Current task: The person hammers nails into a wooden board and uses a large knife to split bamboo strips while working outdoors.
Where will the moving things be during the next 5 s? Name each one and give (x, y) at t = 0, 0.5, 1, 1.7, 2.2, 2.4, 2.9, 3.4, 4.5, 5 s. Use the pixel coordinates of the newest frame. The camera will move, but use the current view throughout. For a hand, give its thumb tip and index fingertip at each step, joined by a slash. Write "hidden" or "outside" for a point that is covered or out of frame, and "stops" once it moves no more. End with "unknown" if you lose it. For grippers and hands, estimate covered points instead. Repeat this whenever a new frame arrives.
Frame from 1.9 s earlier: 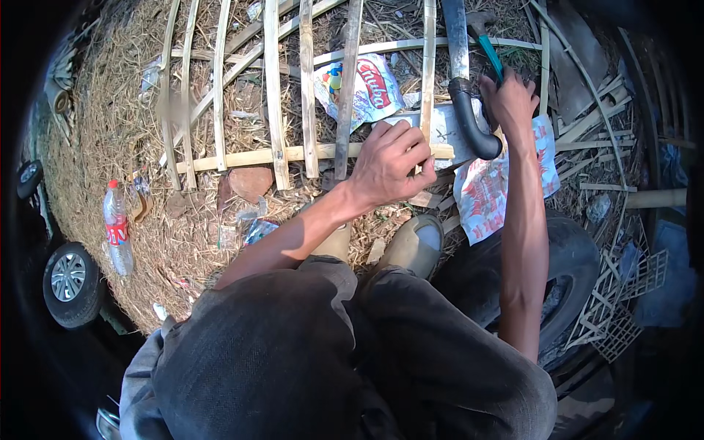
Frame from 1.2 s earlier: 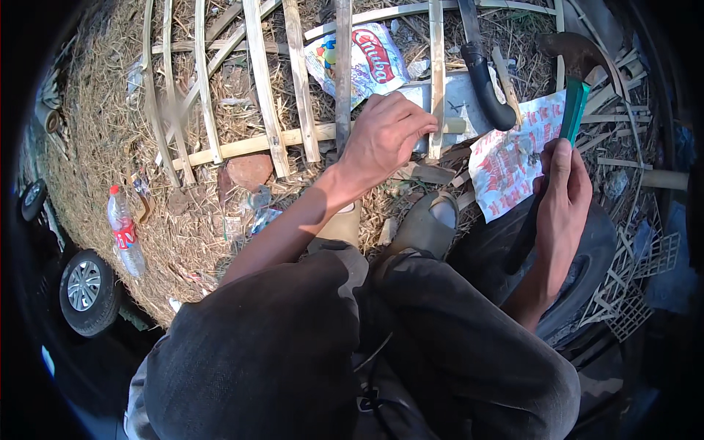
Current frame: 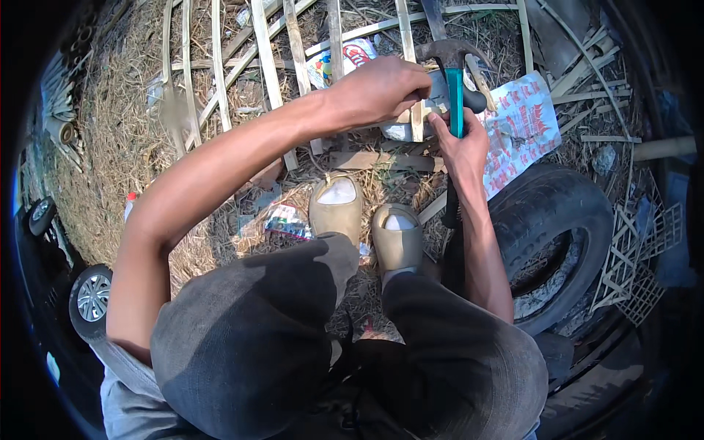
claw hammer with teal and black handle: (455, 104) (450, 100) (452, 100) (453, 102) (440, 65) (436, 70) (438, 72) (441, 70) (428, 62) (462, 82)
single bamboo slat: (406, 38) (409, 17) (417, 39) (415, 15) (404, 21) (407, 7) (407, 5) (412, 9) (409, 8) (444, 10)
bamboo slat frame: (267, 60) (267, 60) (267, 60) (267, 60) (264, 78) (265, 77) (266, 58) (276, 84) stops
left hand: (416, 102)/(420, 94) (416, 97)/(424, 88) (416, 101)/(417, 94) (415, 119)/(406, 108) (354, 122)/(341, 120) (358, 118)/(343, 119) (367, 116)/(354, 116) (416, 112)/(406, 107) (427, 102)/(432, 97) (430, 105)/(434, 99)
right hand: (433, 115)/(443, 122) (421, 121)/(443, 126) (428, 120)/(442, 121) (430, 118)/(445, 130) (413, 86)/(433, 86) (419, 85)/(431, 87) (425, 90)/(438, 94) (426, 90)/(440, 93) (438, 87)/(441, 80) (438, 108)/(456, 109)

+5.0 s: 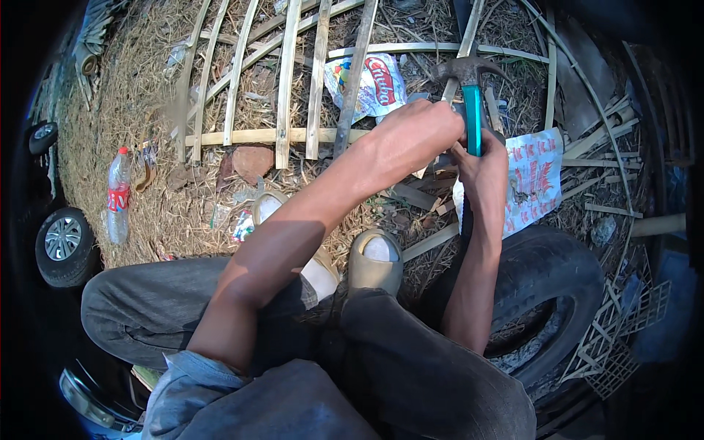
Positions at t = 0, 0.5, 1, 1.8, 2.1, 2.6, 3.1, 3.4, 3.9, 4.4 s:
claw hammer with teal and black handle: (472, 119) (472, 117) (452, 97) (454, 95) (456, 103) stops
single bamboo slat: (469, 38) (467, 36) (438, 31) (436, 63) (437, 71) (434, 83) (434, 87) stops
left hand: (434, 134)/(440, 129) (419, 154)/(414, 146) (412, 153)/(407, 143) (418, 134)/(417, 130) (428, 136)/(423, 131) (408, 128)/(414, 129) (420, 132)/(402, 117) (419, 130)/(399, 111) (416, 131)/(401, 109) (423, 135)/(401, 110)
right hand: (442, 141)/(460, 147) (434, 130)/(449, 136) (424, 118)/(442, 124) (426, 126)/(450, 126) (430, 133)/(446, 129) (424, 143)/(450, 134) (422, 140)/(450, 134) (422, 138)/(448, 134) (425, 142)/(450, 133) (428, 141)/(449, 131)

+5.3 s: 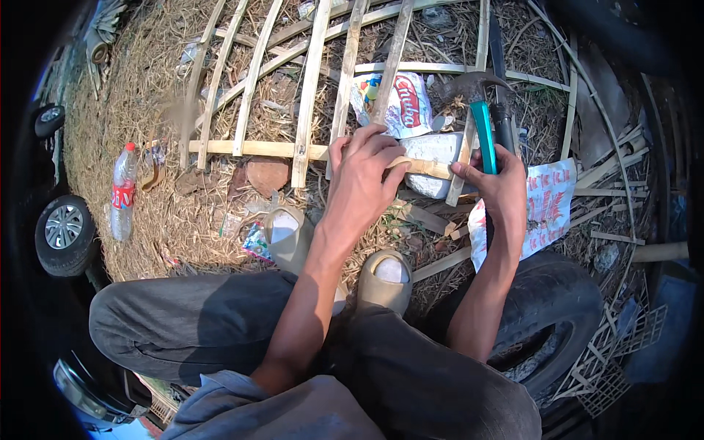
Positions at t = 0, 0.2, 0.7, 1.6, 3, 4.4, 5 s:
claw hammer with teal and black handle: (484, 136) (483, 145) (481, 155) (496, 159) (487, 148) (483, 150) (476, 132)
single bamboo slat: (481, 64) (477, 65) (476, 81) (471, 128) (458, 123) (464, 73) (452, 124)
pale concrete block: (435, 161) (435, 161) (435, 161) (453, 159) (439, 152) stops
left hand: (407, 170)/(399, 151) (402, 180)/(398, 166) (413, 149)/(417, 136) (425, 147)/(436, 136) (434, 144)/(428, 138) (440, 171)/(444, 156) (437, 175)/(442, 162)
right hand: (452, 166)/(473, 161) (449, 175)/(472, 172) (446, 181)/(471, 178) (460, 181)/(479, 179) (454, 172)/(471, 164) (453, 179)/(472, 174) (447, 168)/(466, 158)

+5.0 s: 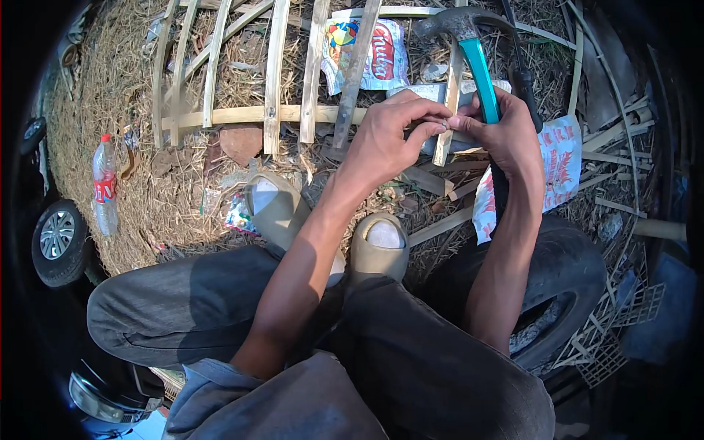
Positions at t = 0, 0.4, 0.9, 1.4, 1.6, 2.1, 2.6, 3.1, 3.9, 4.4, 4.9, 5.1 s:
claw hammer with teal and black handle: (482, 81) (470, 77) (470, 74) (468, 73) (469, 70) (467, 76) (465, 70) (465, 73) (466, 71) (504, 62) (525, 123) (551, 135)
single bamboo slat: (454, 71) (451, 82) (469, 4) outside (465, 2) (469, 11) (465, 33) (468, 3) (460, 69) (468, 72) (467, 50) (466, 66)
left hand: (439, 128)/(443, 113) (441, 136)/(449, 121) (454, 143)/(459, 132) (451, 145)/(458, 132) (451, 140)/(459, 127) (448, 139)/(456, 127) (448, 135)/(457, 122) (445, 138)/(456, 128) (444, 135)/(453, 129) (445, 132)/(456, 124) stops
right hand: (449, 121)/(471, 110) (451, 120)/(466, 109) (457, 116)/(477, 107) (449, 108)/(479, 104) (450, 103)/(476, 101) (450, 103)/(473, 108) (447, 103)/(469, 107) (446, 105)/(470, 112) (445, 103)/(469, 108) (487, 70)/(502, 104) (523, 135)/(512, 152) (553, 152)/(534, 173)

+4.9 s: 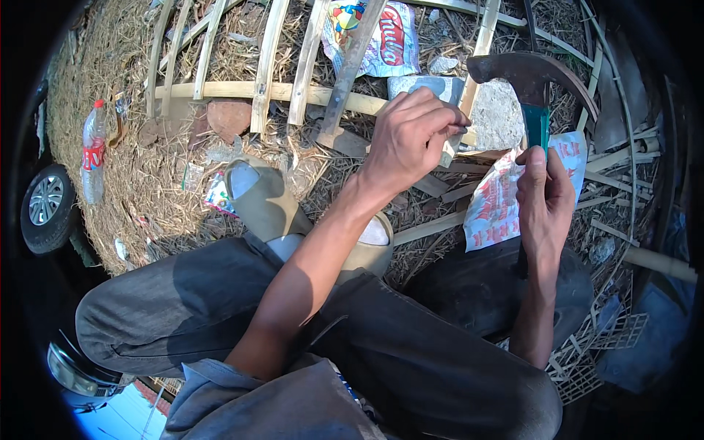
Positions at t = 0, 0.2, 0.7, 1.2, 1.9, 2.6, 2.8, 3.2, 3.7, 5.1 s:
claw hammer with teal and black handle: (536, 130) (562, 146) (552, 172) (555, 179) (550, 179) (557, 173) (536, 176) (562, 171) (534, 163) (519, 74)
single bamboo slat: (483, 44) (479, 61) (483, 41) (487, 36) (480, 53) (476, 61) (476, 55) (476, 62) (480, 63) (470, 83)
left hand: (450, 125)/(457, 121) (452, 124)/(461, 120) (446, 129)/(458, 122) (448, 128)/(460, 120) (454, 126)/(461, 120) (452, 124)/(458, 117) (453, 123)/(459, 116) (450, 121)/(456, 115) (450, 125)/(456, 118) (455, 145)/(462, 120)
right hand: (531, 142)/(517, 158) (562, 165)/(538, 184) (551, 189)/(539, 198) (541, 190)/(538, 176) (552, 192)/(541, 203) (555, 191)/(541, 182) (536, 190)/(531, 177) (556, 190)/(544, 202) (542, 183)/(538, 198) (494, 87)/(518, 115)

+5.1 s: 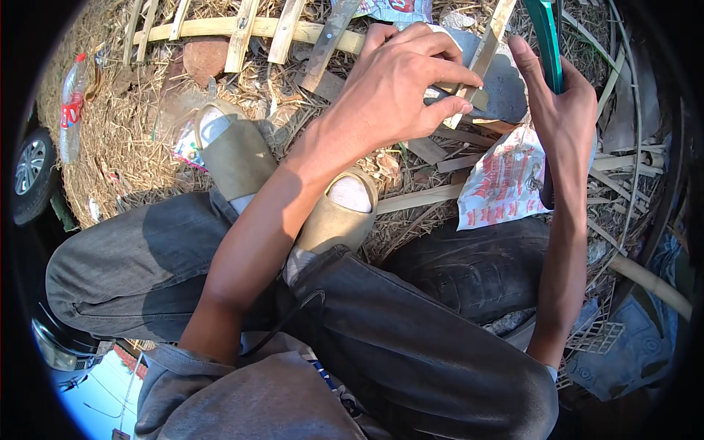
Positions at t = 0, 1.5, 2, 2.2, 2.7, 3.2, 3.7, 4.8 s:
claw hammer with teal and black handle: (547, 46) (549, 123) (556, 116) (555, 119) (571, 136) (569, 135) (618, 170) (536, 31)
single bamboo slat: (489, 44) (504, 23) (521, 10) (520, 9) (511, 25) (515, 21) (510, 28) (505, 29)
bamboo slat frame: (244, 26) (244, 26) (259, 8) (256, 5) (256, 11) stops
left hand: (462, 109)/(474, 82) (455, 106)/(456, 77) (482, 84)/(481, 63) (470, 84)/(468, 61) (474, 83)/(471, 60) (470, 79)/(474, 54) (471, 85)/(483, 46) (474, 75)/(491, 45)
right hand: (517, 52)/(537, 90) (499, 133)/(524, 130) (508, 125)/(541, 147) (527, 122)/(538, 143) (573, 153)/(555, 169) (583, 158)/(564, 174) (605, 188)/(573, 190) (496, 45)/(538, 86)

